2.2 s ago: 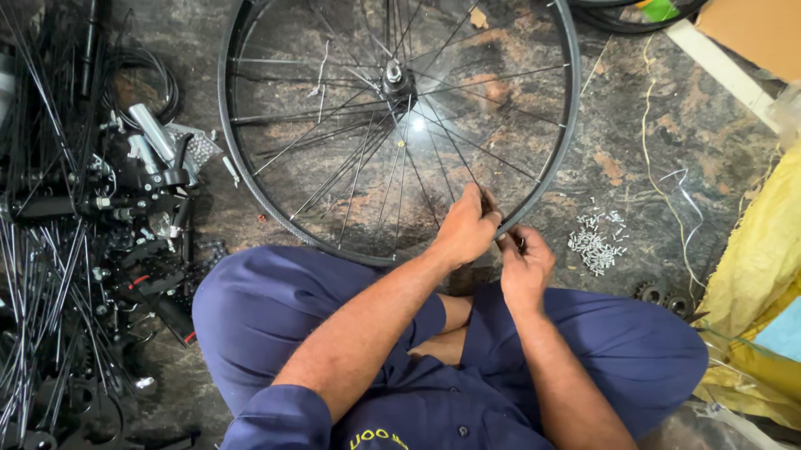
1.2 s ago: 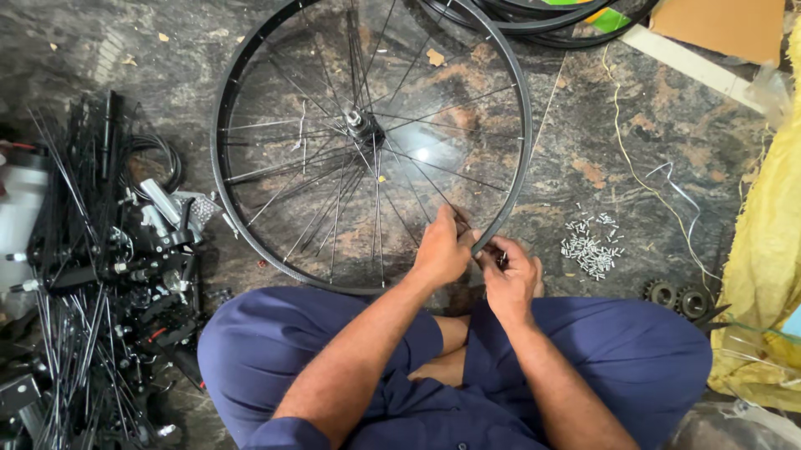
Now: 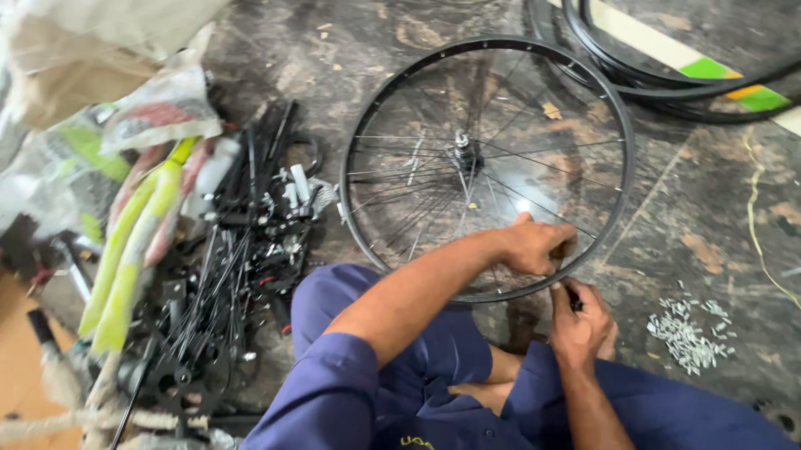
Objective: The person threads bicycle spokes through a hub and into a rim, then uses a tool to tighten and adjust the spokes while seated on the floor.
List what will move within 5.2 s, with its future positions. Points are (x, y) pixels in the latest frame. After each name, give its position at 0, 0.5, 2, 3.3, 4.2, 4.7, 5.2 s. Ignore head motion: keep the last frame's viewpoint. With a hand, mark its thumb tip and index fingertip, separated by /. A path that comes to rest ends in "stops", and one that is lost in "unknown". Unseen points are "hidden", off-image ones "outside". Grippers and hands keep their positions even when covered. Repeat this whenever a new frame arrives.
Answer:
black spoked bicycle wheel: (482, 167) (484, 175) (509, 219) (509, 219) (509, 219) (519, 232) (504, 185)
left hand: (554, 276)/(563, 254) (551, 275)/(559, 259) (567, 353)/(550, 316) (554, 408)/(540, 386) (529, 379)/(522, 371) (541, 344)/(526, 330) (491, 275)/(483, 255)
right hand: (558, 285)/(566, 279) (542, 318)/(545, 311) outside outside outside outside (737, 276)/(749, 262)

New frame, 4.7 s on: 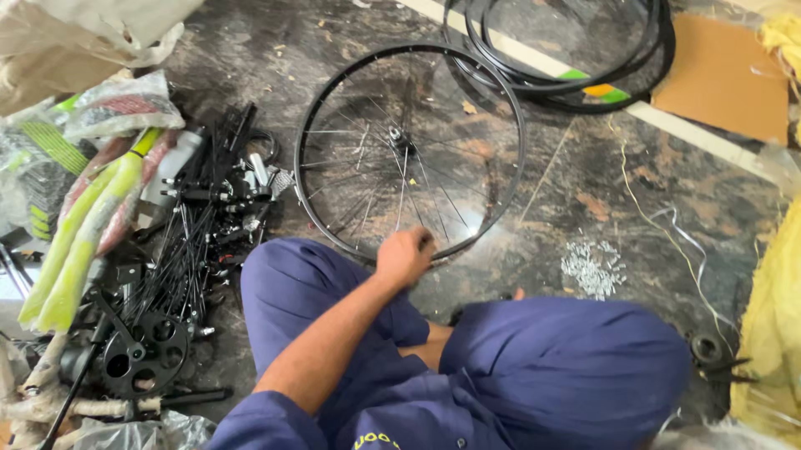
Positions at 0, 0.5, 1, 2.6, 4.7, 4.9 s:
black spoked bicycle wheel: (408, 153) (402, 134) (395, 127) hidden (445, 114) (451, 115)
left hand: (437, 245)/(428, 241) (400, 205)/(394, 195) (410, 233)/(400, 219) unknown
right hand: (653, 299)/(656, 298) (527, 135)/(535, 127) (513, 172)/(527, 163) (489, 177)/(481, 195) (466, 169)/(453, 143) (415, 164)/(414, 144)

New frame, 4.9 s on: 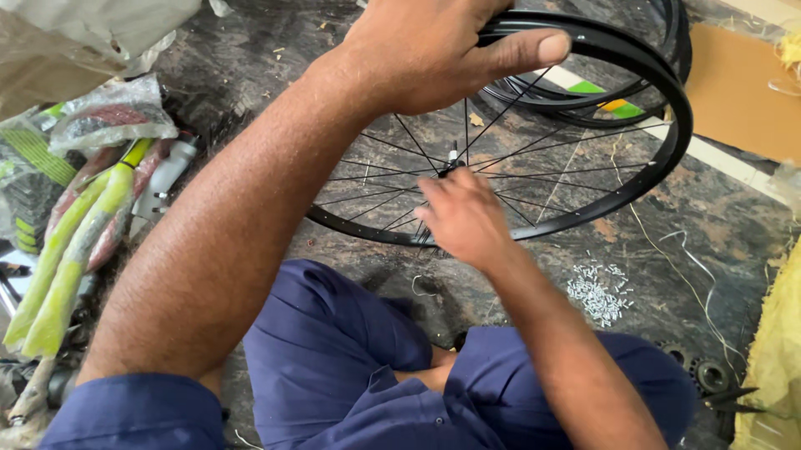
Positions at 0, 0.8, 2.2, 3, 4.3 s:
black spoked bicycle wheel: (463, 156) (484, 184) (460, 217) (424, 197) (404, 191)
right hand: (424, 208)/(423, 187) (584, 242)/(611, 232) (478, 249)/(496, 223) (474, 248)/(482, 248) (419, 218)/(427, 217)

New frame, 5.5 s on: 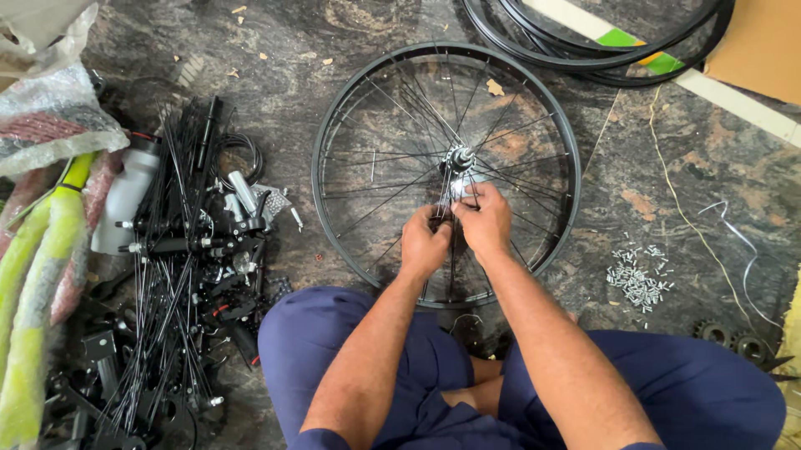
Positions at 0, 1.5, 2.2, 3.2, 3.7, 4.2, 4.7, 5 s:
black spoked bicycle wheel: (448, 171) (442, 172) (456, 163) (448, 169) (424, 164) (422, 163) (399, 145) (398, 150)
left hand: (446, 222)/(443, 212) (443, 221)/(439, 214) (452, 206)/(439, 189) (465, 228)/(452, 220) (468, 216)/(451, 218) (464, 214)/(445, 215) (471, 244)/(456, 226) (477, 251)/(461, 241)
right hand: (455, 205)/(468, 190) (454, 224)/(462, 219) (467, 263)/(458, 264) (535, 257)/(554, 243) (526, 243)/(540, 235) (526, 237)/(540, 230) (510, 225)/(527, 216) (531, 228)/(544, 221)

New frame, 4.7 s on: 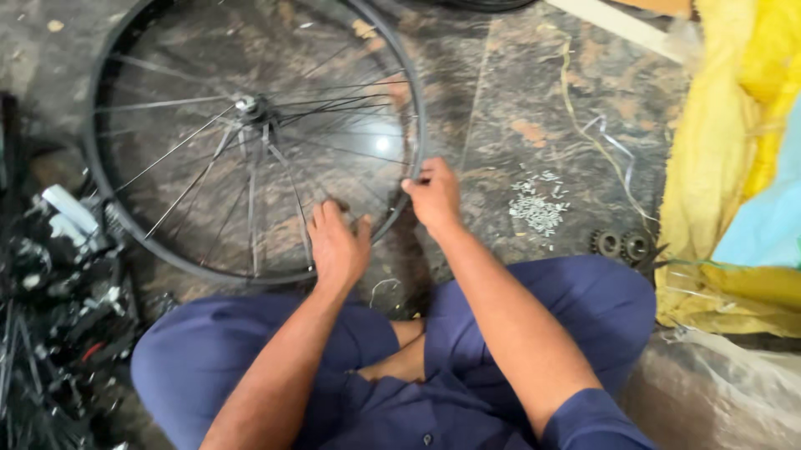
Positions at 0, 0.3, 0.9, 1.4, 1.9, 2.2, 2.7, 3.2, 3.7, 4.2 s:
black spoked bicycle wheel: (255, 125) (257, 130) (252, 131) (248, 131) (254, 132) (259, 130) (270, 127) (271, 136) (263, 129) (267, 130)
handful of silver spoke nipples: hidden hidden (538, 205) (522, 186) (532, 190) (523, 183) (512, 178) (440, 245) (426, 241) hidden
left hand: (366, 217)/(344, 204) (377, 222)/(359, 214) (371, 222)/(347, 213) (359, 214)/(348, 211) (365, 215)/(352, 211) (369, 212)/(355, 208) (374, 208)/(365, 206) (388, 204)/(377, 206) stops
right hand: (407, 184)/(422, 170) (430, 181)/(442, 171) (507, 173)/(553, 201) (497, 193)/(517, 170) (514, 197)/(525, 189) (552, 176)/(548, 172) (537, 156)/(523, 163) (431, 233)/(429, 225) (424, 228)/(419, 222) (418, 231)/(416, 223)

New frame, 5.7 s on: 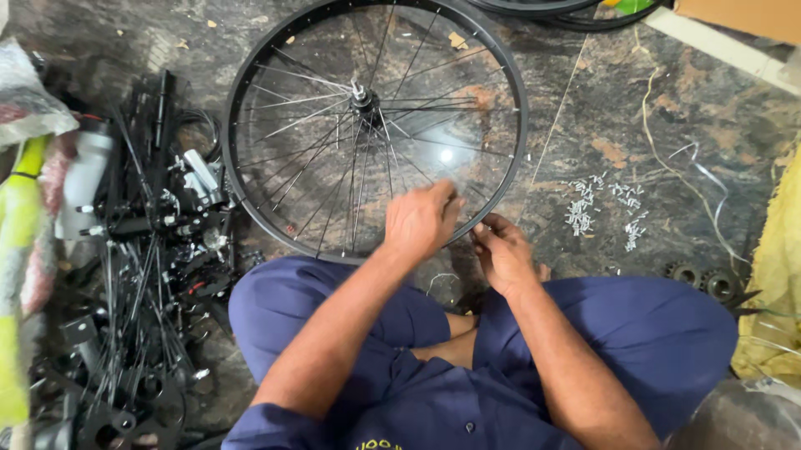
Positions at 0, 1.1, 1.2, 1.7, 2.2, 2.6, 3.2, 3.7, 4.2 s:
left hand: (457, 207)/(449, 201) (466, 215)/(473, 200) (466, 215)/(474, 199) (465, 209)/(473, 199) (463, 215)/(473, 196) (464, 218)/(473, 203) (466, 213)/(470, 199) (451, 186)/(443, 166) (412, 206)/(406, 202)

